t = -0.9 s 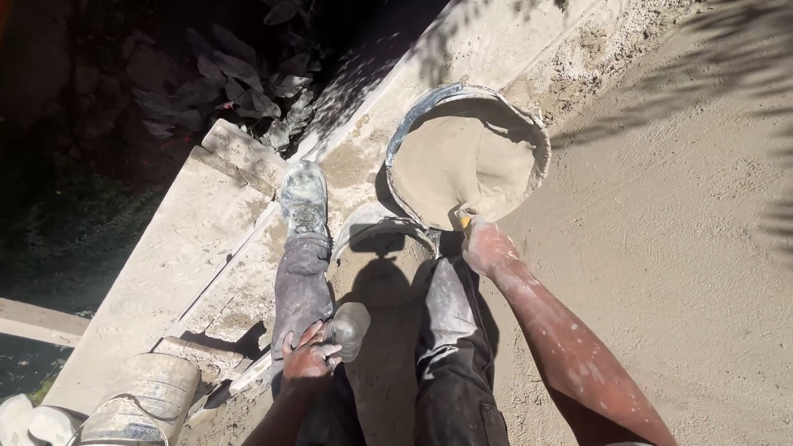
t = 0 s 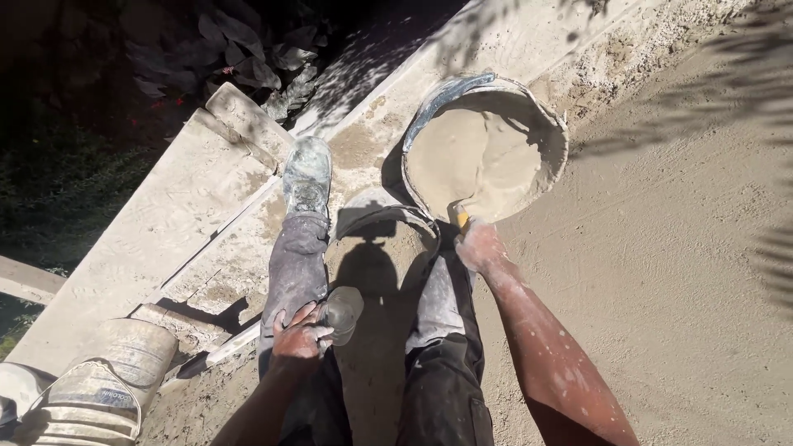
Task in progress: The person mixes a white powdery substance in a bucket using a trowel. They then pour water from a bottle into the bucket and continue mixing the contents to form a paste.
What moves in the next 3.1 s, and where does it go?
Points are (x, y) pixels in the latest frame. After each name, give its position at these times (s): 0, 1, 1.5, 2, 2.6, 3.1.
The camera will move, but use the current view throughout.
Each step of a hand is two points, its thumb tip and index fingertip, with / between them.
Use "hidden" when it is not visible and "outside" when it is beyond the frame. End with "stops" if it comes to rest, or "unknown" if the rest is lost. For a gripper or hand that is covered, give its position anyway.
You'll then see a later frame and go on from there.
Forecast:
trowel with orange handle: (461, 214) (459, 219) (484, 202) (468, 204) (488, 246) (510, 189)
left hand: (332, 340)/(337, 332) (329, 342)/(334, 331) (329, 340)/(335, 331) (329, 340)/(329, 331) (328, 343)/(328, 330) (317, 330)/(309, 315)
right hand: (460, 230)/(471, 230) (459, 243)/(471, 234) (474, 228)/(486, 227) (464, 228)/(475, 227) (482, 271)/(490, 271) (539, 270)/(544, 259)

